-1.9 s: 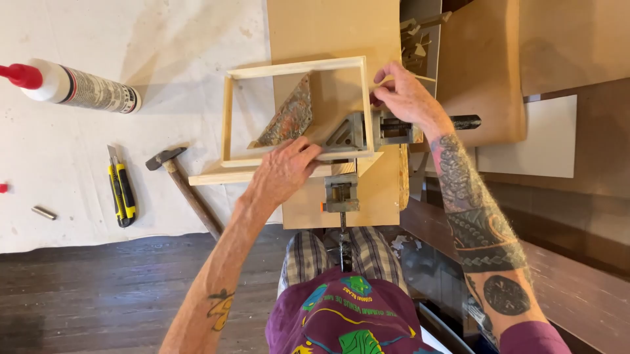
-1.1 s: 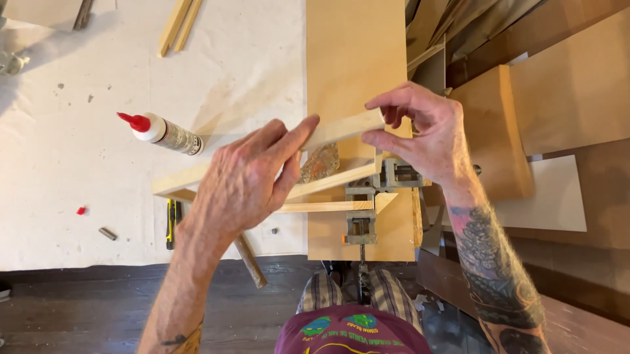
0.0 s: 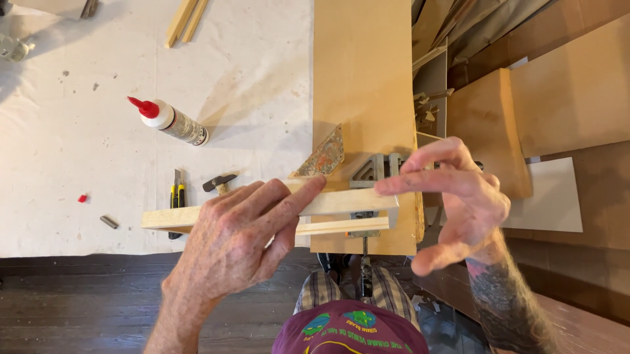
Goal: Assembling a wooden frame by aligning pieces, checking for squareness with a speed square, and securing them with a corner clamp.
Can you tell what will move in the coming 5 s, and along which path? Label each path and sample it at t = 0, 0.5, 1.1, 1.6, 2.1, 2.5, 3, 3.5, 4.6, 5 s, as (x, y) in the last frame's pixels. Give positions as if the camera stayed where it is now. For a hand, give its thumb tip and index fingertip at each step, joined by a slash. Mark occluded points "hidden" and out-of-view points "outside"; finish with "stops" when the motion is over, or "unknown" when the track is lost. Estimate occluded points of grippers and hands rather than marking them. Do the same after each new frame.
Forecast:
rectangular wooden frame: (271, 211) (271, 213) (326, 206) (318, 179) (312, 113) (325, 134) stops
yellow and black utility knife: (177, 200) (177, 200) (177, 200) (177, 200) (177, 200) (177, 200) (177, 200) (177, 200) (171, 209) (363, 258)
left hand: (281, 211)/(318, 181) (278, 218)/(314, 190) (307, 204)/(323, 187) (347, 77)/(361, 67) (243, 102)/(243, 92) (286, 130)/(268, 122) (254, 144)/(239, 129) (258, 240)/(264, 212) (182, 222)/(174, 218) (374, 268)/(363, 247)
right hand: (412, 272)/(401, 178) (448, 292)/(486, 192) (446, 129)/(401, 118) (447, 106)/(387, 142) (429, 80)/(374, 111) (391, 99)/(368, 128) (457, 214)/(433, 215) (400, 251)/(364, 238) (283, 287)/(273, 268) (371, 251)/(367, 234)

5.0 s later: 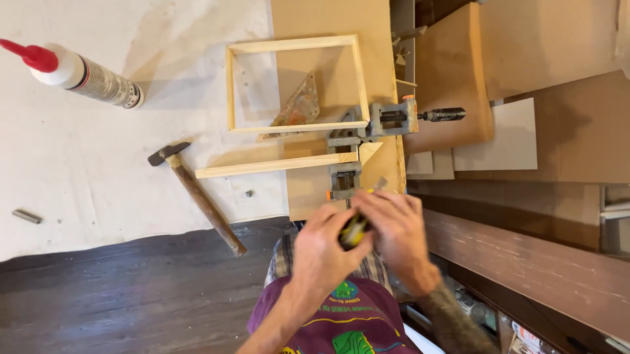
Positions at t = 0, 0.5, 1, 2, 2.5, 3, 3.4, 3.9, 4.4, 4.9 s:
yellow and black utility knife: (356, 226) (399, 176) (378, 183) (380, 181) (396, 181) (413, 192) (374, 195) (123, 227) (113, 180) (113, 180)
left hand: (370, 235)/(356, 214) (341, 171)/(337, 154) (342, 172)/(336, 155) (343, 171)/(338, 155) (343, 172)/(338, 152) (367, 185)/(364, 184) (224, 190)/(238, 202) (148, 314)/(191, 302) (189, 231)/(220, 215) (229, 117)/(223, 106)
right hand: (362, 216)/(356, 198) (376, 163)/(382, 155) (357, 174)/(357, 165) (366, 177)/(362, 167) (371, 177)/(371, 167) (403, 187)/(401, 178) (366, 190)/(362, 183) (145, 225)/(126, 220) (180, 189)/(165, 173) (358, 66)/(364, 61)

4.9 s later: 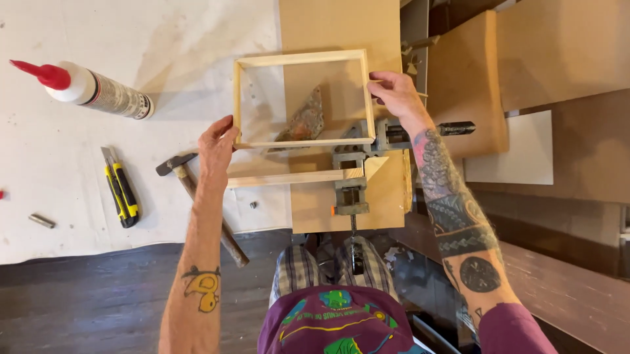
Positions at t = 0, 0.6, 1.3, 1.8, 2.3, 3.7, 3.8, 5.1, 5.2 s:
rectangular wooden frame: (303, 99) (310, 119) stops
paint-stained metal triangle square: (304, 122) (304, 122) (321, 121) (360, 139) (359, 135) (355, 141) (354, 140) (358, 134) (358, 134)
mitered wooden strip: (285, 178) (285, 178) (285, 178) (285, 178) (285, 178) (310, 175) (315, 174) (315, 168) (316, 168)
left hand: (235, 130)/(230, 118) (250, 160)/(241, 138) (308, 123)/(311, 105) (352, 138)/(357, 119) (358, 143)/(354, 114) (317, 180)/(328, 179) (325, 179)/(337, 178) (351, 172)/(358, 171) (354, 174)/(356, 172)
right hand: (365, 81)/(372, 75) (372, 111)/(375, 94) (370, 105)/(375, 84) (380, 97)/(375, 84) (373, 98)/(371, 85) (370, 141)/(369, 125) (371, 140)/(369, 125) (351, 254)/(358, 248) (351, 255)/(358, 249)

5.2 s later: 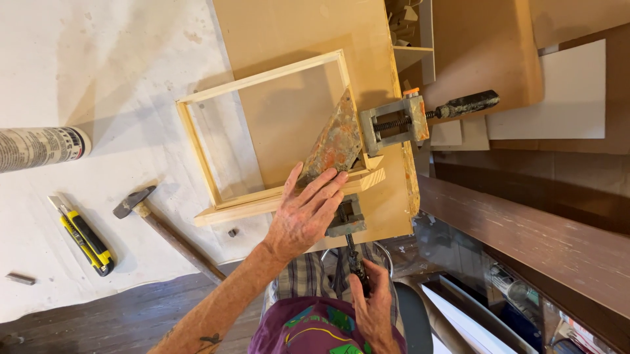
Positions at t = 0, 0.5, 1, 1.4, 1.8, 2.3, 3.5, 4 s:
mitered wooden strip: (287, 199) (295, 199) (287, 202) (285, 203) (283, 204) (281, 203) (275, 202) (274, 202)
left hand: (338, 197)/(339, 196) (339, 196)/(341, 196) (334, 194)/(355, 185) (330, 195)/(351, 185) (328, 194)/(349, 185) (330, 194)/(348, 184) (322, 190)/(347, 184) (332, 191)/(348, 184)
right hand: (353, 276)/(362, 262) (371, 227)/(391, 199) (357, 208)/(366, 184) (365, 254)/(379, 232) (367, 278)/(354, 272) (361, 276)/(356, 258) (359, 266)/(330, 266) (347, 277)/(349, 267)

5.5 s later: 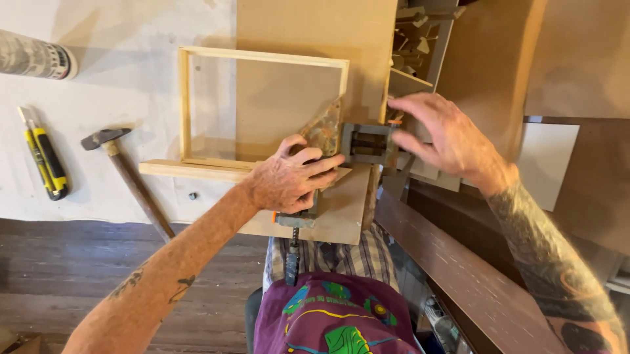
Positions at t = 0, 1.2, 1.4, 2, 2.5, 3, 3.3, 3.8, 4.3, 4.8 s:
right hand: (395, 137)/(391, 106) (367, 76)/(361, 44) (349, 67)/(337, 58) (349, 118)/(348, 61) (342, 179)/(343, 174) (339, 176)/(341, 174) (340, 177)/(340, 174) (342, 178)/(342, 175) (342, 178)/(343, 177) (377, 196)/(368, 189)

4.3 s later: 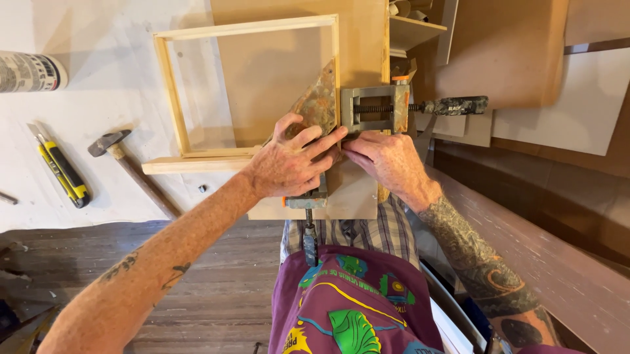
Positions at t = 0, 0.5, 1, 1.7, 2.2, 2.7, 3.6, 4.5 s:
black clamp screw handle: (457, 106) (457, 106) (456, 108) (452, 109) (452, 107) (449, 108) (443, 102) (452, 106)
right hand: (347, 152)/(348, 151) (386, 167)/(375, 160) (463, 115)/(463, 100) (453, 124)/(449, 95) (448, 119)/(444, 91) (445, 118)/(441, 99) (429, 113)/(419, 89) (331, 242)/(317, 234)

